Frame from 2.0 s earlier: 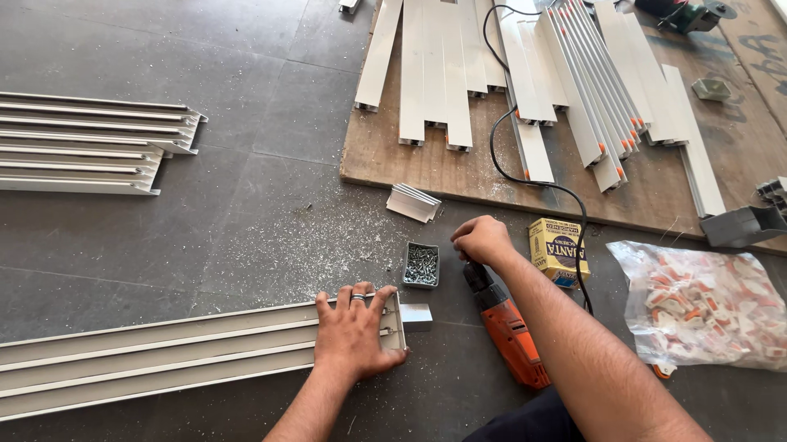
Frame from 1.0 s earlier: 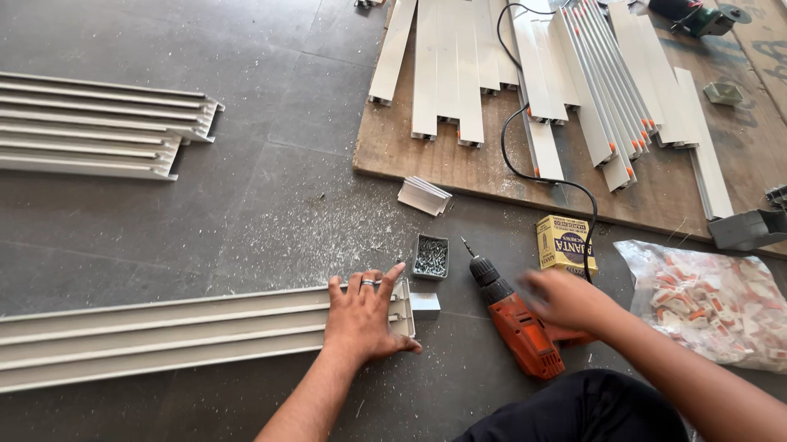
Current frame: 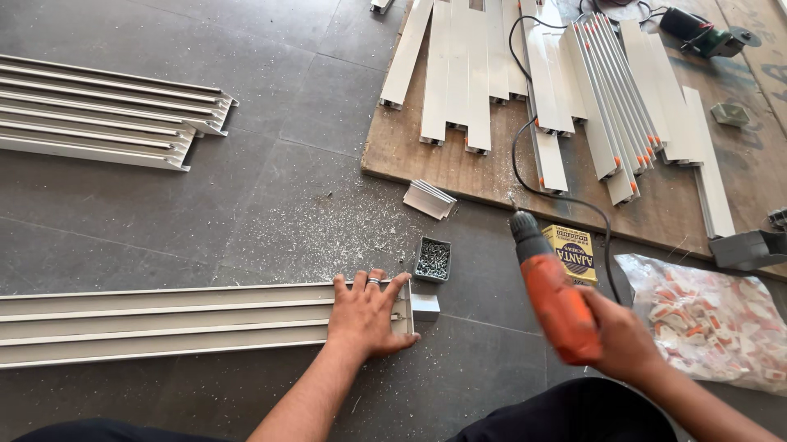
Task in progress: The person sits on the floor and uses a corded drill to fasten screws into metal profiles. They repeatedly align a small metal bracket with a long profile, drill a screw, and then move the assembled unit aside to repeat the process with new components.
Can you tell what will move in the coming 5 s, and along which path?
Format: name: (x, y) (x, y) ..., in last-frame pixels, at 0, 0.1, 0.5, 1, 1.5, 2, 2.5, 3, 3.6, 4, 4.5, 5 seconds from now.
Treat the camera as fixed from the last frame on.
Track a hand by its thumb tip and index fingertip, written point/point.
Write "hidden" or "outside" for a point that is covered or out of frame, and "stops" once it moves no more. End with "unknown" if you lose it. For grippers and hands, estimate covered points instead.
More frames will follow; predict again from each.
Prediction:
orange corded drill: (556, 295) (565, 291) (510, 286) (467, 270) (465, 270) (483, 261) (488, 265) (484, 268) (502, 258) (508, 270) (489, 267) (464, 262)
small screw: (512, 200) hidden hidden hidden hidden (356, 290) (378, 285) hidden hidden hidden hidden hidden
left hand: (415, 339)/(402, 271) (416, 341)/(402, 272) (410, 341)/(398, 273) (406, 343)/(397, 273) (409, 344)/(397, 270) (398, 299)/(393, 275) (393, 285)/(394, 282) (396, 287)/(396, 279) (417, 349)/(400, 259) (410, 349)/(398, 270) (408, 344)/(397, 261) (406, 339)/(395, 269)
right hand: (564, 336)/(572, 288) (565, 331)/(570, 294) (519, 331)/(512, 315) (473, 312)/(472, 297) (470, 311)/(468, 293) (490, 306)/(488, 291) (488, 309)/(487, 291) (493, 313)/(486, 297) (508, 303)/(507, 295) (510, 318)/(507, 298) (496, 313)/(491, 301) (474, 309)/(474, 296)

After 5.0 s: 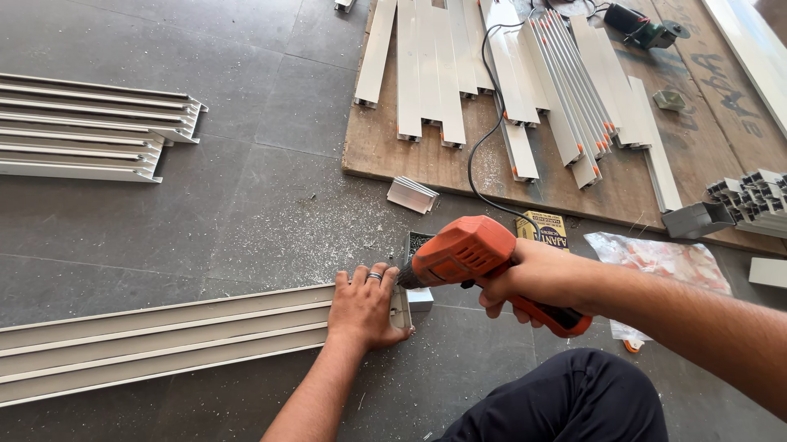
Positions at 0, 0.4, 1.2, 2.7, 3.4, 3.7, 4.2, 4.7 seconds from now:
orange corded drill: (471, 255) (460, 253) (450, 258) (437, 250) (434, 250) stops
right hand: (483, 300)/(477, 287) (472, 295)/(474, 287) (474, 293)/(476, 281) (473, 276)/(478, 268) (471, 275)/(479, 269) (472, 273)/(480, 268) stops

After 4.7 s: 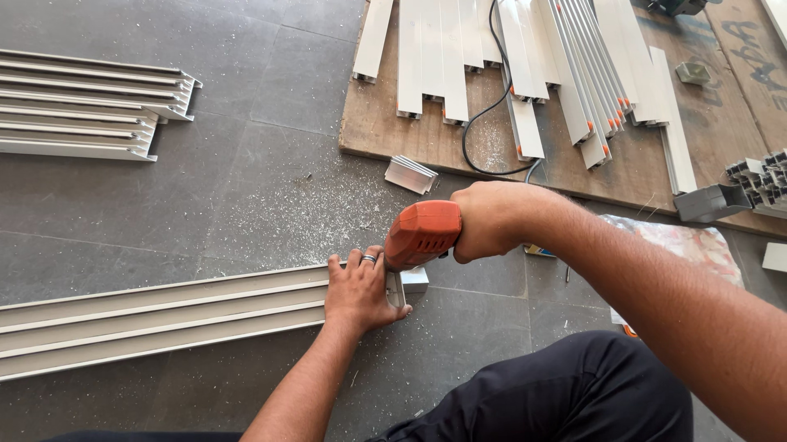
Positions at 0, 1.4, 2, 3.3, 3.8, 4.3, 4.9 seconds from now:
orange corded drill: (427, 233) (425, 233) (421, 242) (527, 221) (515, 214) (512, 215) (490, 243)
long ribbed aluminium profile: (202, 317) (196, 314) (196, 315) (203, 317) (166, 321) stops
left hand: (406, 315)/(383, 251) (409, 320)/(381, 227) (409, 322)/(375, 226) (414, 310)/(380, 245) (412, 235)/(416, 230) (423, 233)/(414, 227) (342, 229)/(338, 225)
right hand: (471, 256)/(476, 248) (470, 253)/(473, 244) (467, 252)/(471, 239) (513, 249)/(501, 237) (501, 245)/(489, 233) (499, 246)/(485, 234) (492, 279)/(470, 267)

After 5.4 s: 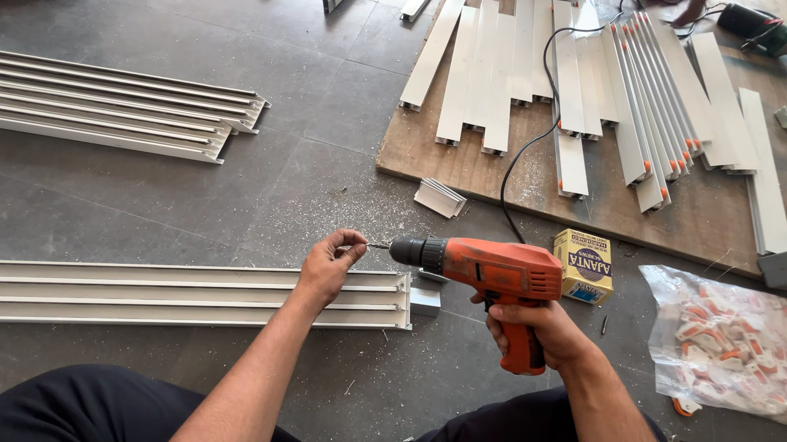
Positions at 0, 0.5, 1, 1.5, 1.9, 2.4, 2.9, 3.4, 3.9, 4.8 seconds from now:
orange corded drill: (497, 275) (497, 276) (563, 261) (547, 258) (491, 262) (459, 258) (443, 252) stops
long ribbed aluminium profile: (204, 296) (204, 296) (221, 301) (235, 289) stops
small screw: (368, 244) (362, 244) (409, 237) hidden hidden hidden hidden hidden hidden hidden
left hand: (366, 248)/(367, 245) (354, 237)/(361, 235) (384, 336)/(388, 264) (427, 324)/(391, 253) (425, 315)/(387, 255) stops
right hand: (493, 311)/(478, 299) (495, 314)/(475, 301) (558, 309)/(538, 293) (543, 309)/(536, 298) (497, 309)/(504, 299) (480, 305)/(487, 299) (477, 288)/(479, 280) (481, 286)/(476, 274) (481, 286)/(478, 275) (483, 285)/(485, 281)

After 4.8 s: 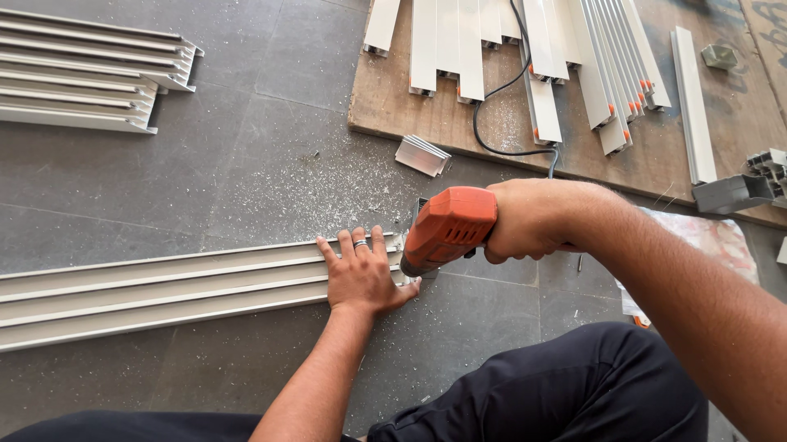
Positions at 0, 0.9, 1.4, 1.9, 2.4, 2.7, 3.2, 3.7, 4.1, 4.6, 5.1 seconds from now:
right hand: (503, 257)/(499, 251) (503, 260)/(508, 255) (500, 259)/(505, 252) (506, 262)/(512, 258) (506, 260)/(509, 255) (505, 260)/(507, 254) (504, 263)/(507, 260) (504, 261)/(513, 259) (477, 285)/(497, 262) (471, 274)/(469, 234) (482, 266)/(475, 243)

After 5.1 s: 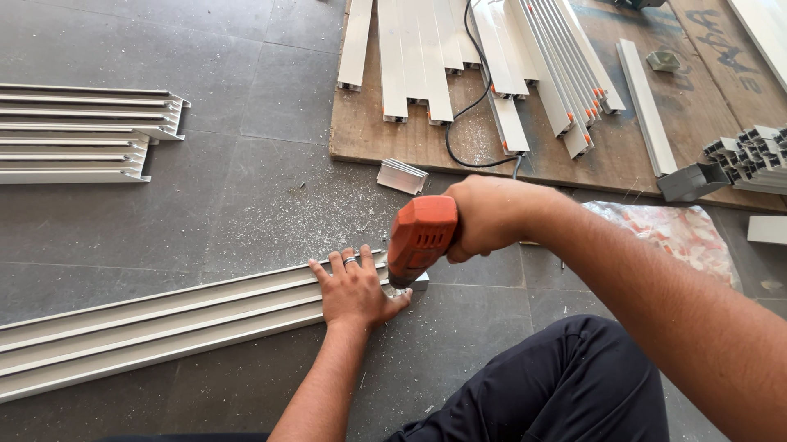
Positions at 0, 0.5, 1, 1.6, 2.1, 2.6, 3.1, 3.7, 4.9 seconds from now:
orange corded drill: (424, 237) (427, 239) (423, 238) (420, 235) (424, 232) (421, 237) (413, 245) (494, 218) (482, 227)
long ribbed aluminium profile: (198, 319) (199, 318) (197, 319) (198, 318) (197, 318) (200, 315) (197, 314) (186, 318) (50, 335)
left hand: (405, 298)/(358, 248) (405, 297)/(358, 248) (405, 297)/(358, 247) (405, 297)/(358, 247) (404, 297)/(357, 246) (402, 298)/(355, 246) (400, 298)/(353, 245) (400, 306)/(356, 239) (135, 301)/(112, 347)
right hand: (456, 263)/(449, 243) (461, 270)/(452, 247) (459, 266)/(450, 247) (454, 262)/(448, 246) (462, 259)/(454, 253) (466, 260)/(464, 254) (464, 260)/(466, 258) (518, 243)/(518, 221) (503, 260)/(506, 225)

